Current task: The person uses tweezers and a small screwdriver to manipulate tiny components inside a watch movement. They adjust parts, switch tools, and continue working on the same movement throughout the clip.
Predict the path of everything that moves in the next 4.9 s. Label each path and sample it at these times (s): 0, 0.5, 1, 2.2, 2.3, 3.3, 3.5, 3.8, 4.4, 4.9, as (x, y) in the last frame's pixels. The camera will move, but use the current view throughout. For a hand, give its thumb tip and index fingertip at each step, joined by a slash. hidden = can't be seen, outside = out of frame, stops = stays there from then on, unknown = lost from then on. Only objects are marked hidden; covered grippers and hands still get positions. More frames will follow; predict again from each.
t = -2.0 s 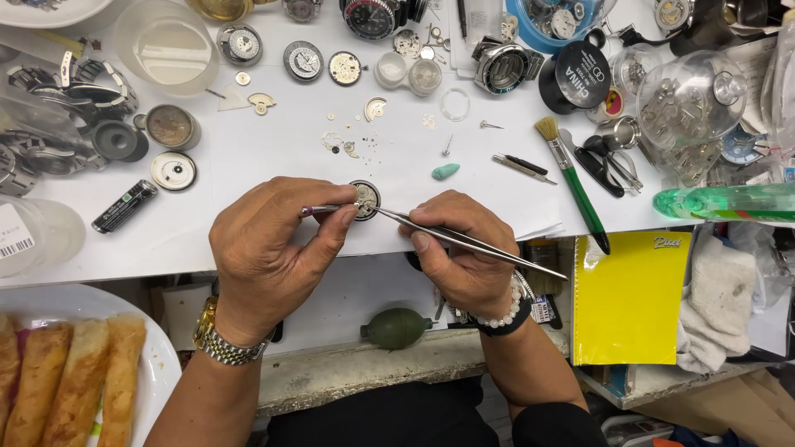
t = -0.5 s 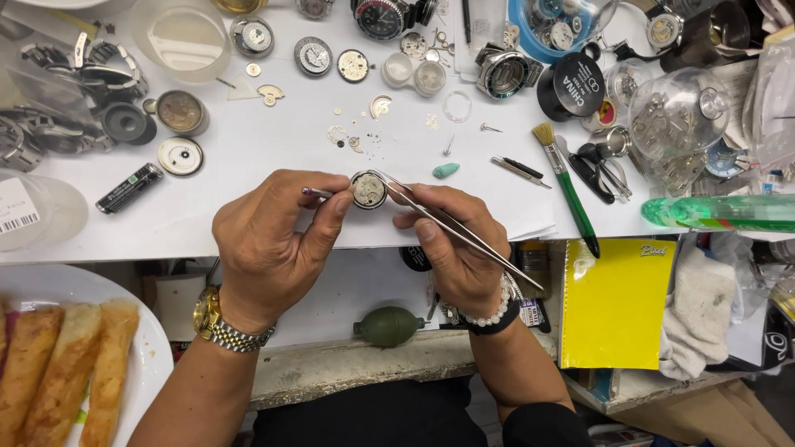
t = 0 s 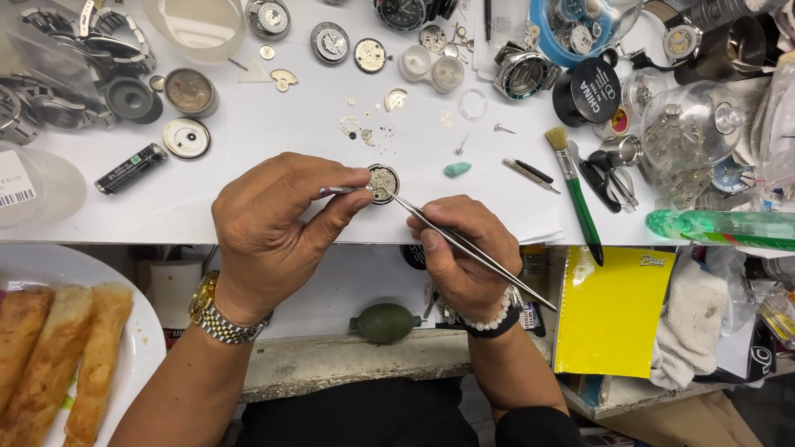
steel tweezers: (472, 251) (466, 250) (467, 251) (471, 246) (469, 247) (488, 237) (503, 227) (513, 227) (501, 229) (501, 228)
small purple-capped screwdriver: (347, 190) (347, 189) (351, 189) (345, 185) (348, 186) (347, 188) (357, 192) (360, 192) (367, 194) (367, 194)
left hand: (368, 194)/(360, 174) (369, 190)/(361, 173) (371, 189)/(363, 173) (366, 188)/(358, 171) (367, 188)/(359, 172) (366, 194)/(362, 174) (376, 197)/(370, 178) (381, 196)/(372, 177) (384, 197)/(378, 178) (385, 197)/(380, 181)
right hand: (427, 229)/(430, 211) (420, 227)/(425, 215) (418, 226)/(425, 216) (429, 226)/(434, 205) (425, 226)/(432, 203) (440, 217)/(444, 189) (454, 209)/(461, 188) (449, 215)/(455, 199) (437, 218)/(443, 200) (434, 217)/(442, 197)

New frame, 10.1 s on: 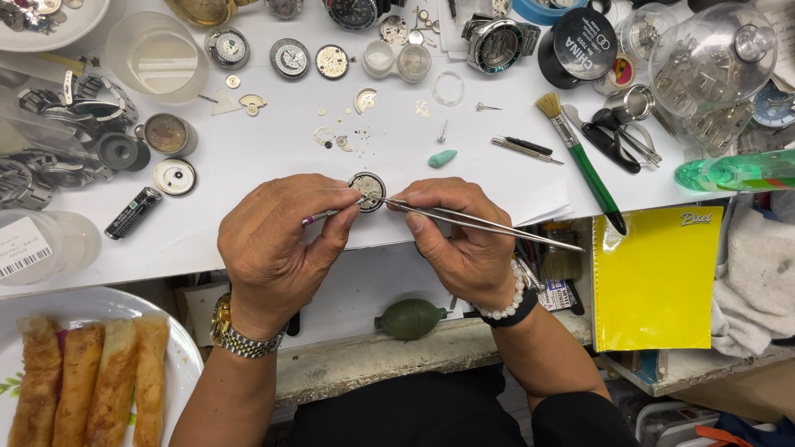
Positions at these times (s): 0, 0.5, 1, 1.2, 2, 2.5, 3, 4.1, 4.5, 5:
steel tweezers: (482, 223) (482, 224) (483, 224) (482, 224) (482, 225) (494, 211) (450, 212) (434, 194) (430, 195) (453, 243)
small purple-capped screwdriver: (333, 212) (333, 212) (334, 211) (333, 211) (331, 212) (277, 193) (283, 193) (297, 155) (305, 159) (297, 159)
left hand: (351, 203)/(348, 195) (351, 203)/(348, 195) (351, 203)/(348, 195) (352, 203)/(347, 196) (351, 203)/(347, 192) (286, 191)/(296, 177) (293, 191)/(304, 179) (384, 210)/(310, 129) (366, 197)/(315, 134) (367, 197)/(304, 133)
right hand: (411, 214)/(414, 198) (411, 214)/(414, 198) (411, 215)/(414, 199) (411, 215)/(414, 199) (412, 211)/(416, 197) (451, 198)/(450, 157) (411, 199)/(413, 179) (410, 188)/(412, 169) (406, 186)/(406, 169) (427, 233)/(434, 216)

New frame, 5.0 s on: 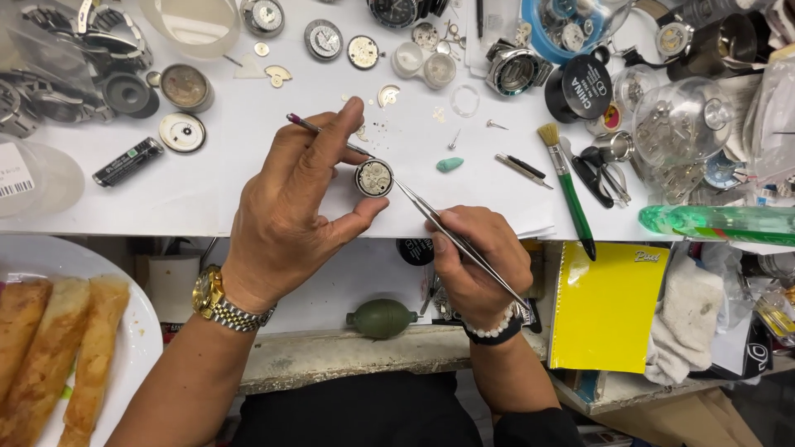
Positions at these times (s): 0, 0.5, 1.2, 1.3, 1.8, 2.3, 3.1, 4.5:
steel tweezers: (460, 243) (456, 248) (455, 247) (455, 247) (439, 225) (436, 222) (441, 253) (441, 252)
left hand: (383, 188)/(350, 113) (384, 184)/(348, 117) (384, 184)/(351, 116) (384, 183)/(352, 118) (374, 180)/(340, 111) (374, 180)/(340, 112) (368, 177)/(339, 112) (367, 180)/(343, 115)
right hand: (435, 231)/(446, 216) (433, 234)/(440, 220) (431, 233)/(440, 220) (431, 234)/(439, 220) (420, 209)/(429, 199) (420, 205)/(426, 193) (418, 235)/(429, 224) (417, 236)/(427, 224)

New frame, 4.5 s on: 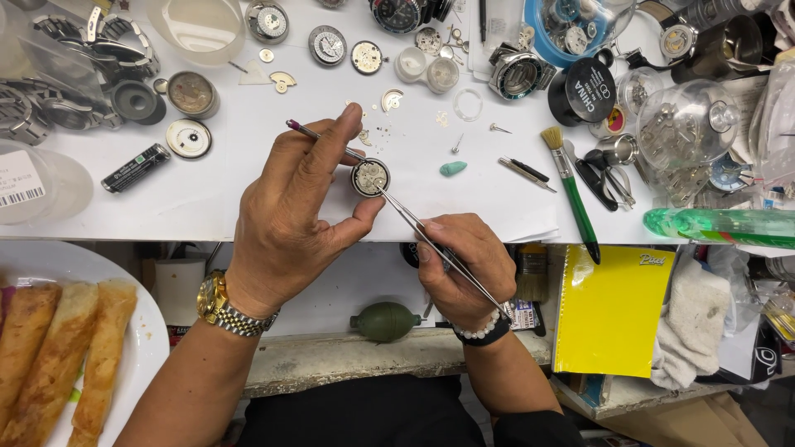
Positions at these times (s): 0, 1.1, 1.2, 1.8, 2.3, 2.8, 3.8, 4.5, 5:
steel tweezers: (445, 255) (514, 207) (508, 210) (531, 216) stops
small purple-capped screwdriver: (327, 142) (290, 152) (291, 156) (441, 250) (415, 190) (402, 188) (396, 189) (390, 197) (398, 192)
watch movement on round holder: (370, 178) (361, 200) (361, 200) (361, 200) (360, 188) (359, 185) (366, 181) stops
left hand: (371, 183)/(348, 119) (318, 181)/(212, 100) (319, 185)/(264, 114) (419, 260)/(401, 223) (386, 204)/(340, 129) (380, 197)/(340, 129) (384, 202)/(336, 125) (359, 215)/(313, 134) (235, 281)/(206, 236)
right hand: (422, 239)/(431, 228) (509, 225)/(514, 209) (501, 222)/(504, 201) (441, 249)/(439, 231) (415, 196)/(460, 170) (406, 195)/(441, 174) (403, 190)/(429, 176) (393, 191)/(414, 183) (398, 189)/(429, 164)

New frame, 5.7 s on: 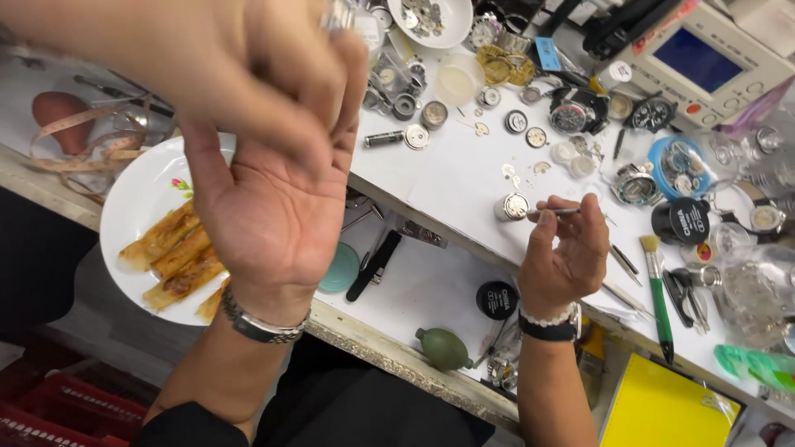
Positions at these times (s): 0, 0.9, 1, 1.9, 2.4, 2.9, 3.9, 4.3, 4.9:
small purple-capped screwdriver: (554, 212) (567, 213) (569, 211) (574, 213) (573, 213) (569, 211) (553, 202) stops
handful of gold-rimmed coins: hidden (391, 214) (395, 216) (392, 280) (391, 301) stops
left hand: (190, 124)/(262, 73) (366, 210)/(388, 209) (374, 181)/(396, 188) (391, 327)/(389, 317) (526, 242)/(523, 197) (519, 223)/(530, 168) (515, 220)/(519, 171) stops
right hand: (553, 214)/(593, 204) (565, 214)/(611, 205) (565, 214)/(613, 206) (567, 215)/(619, 204) (570, 218)/(619, 205) (564, 220)/(618, 206) (548, 212)/(594, 195) (548, 210)/(592, 193) (545, 207)/(586, 191)

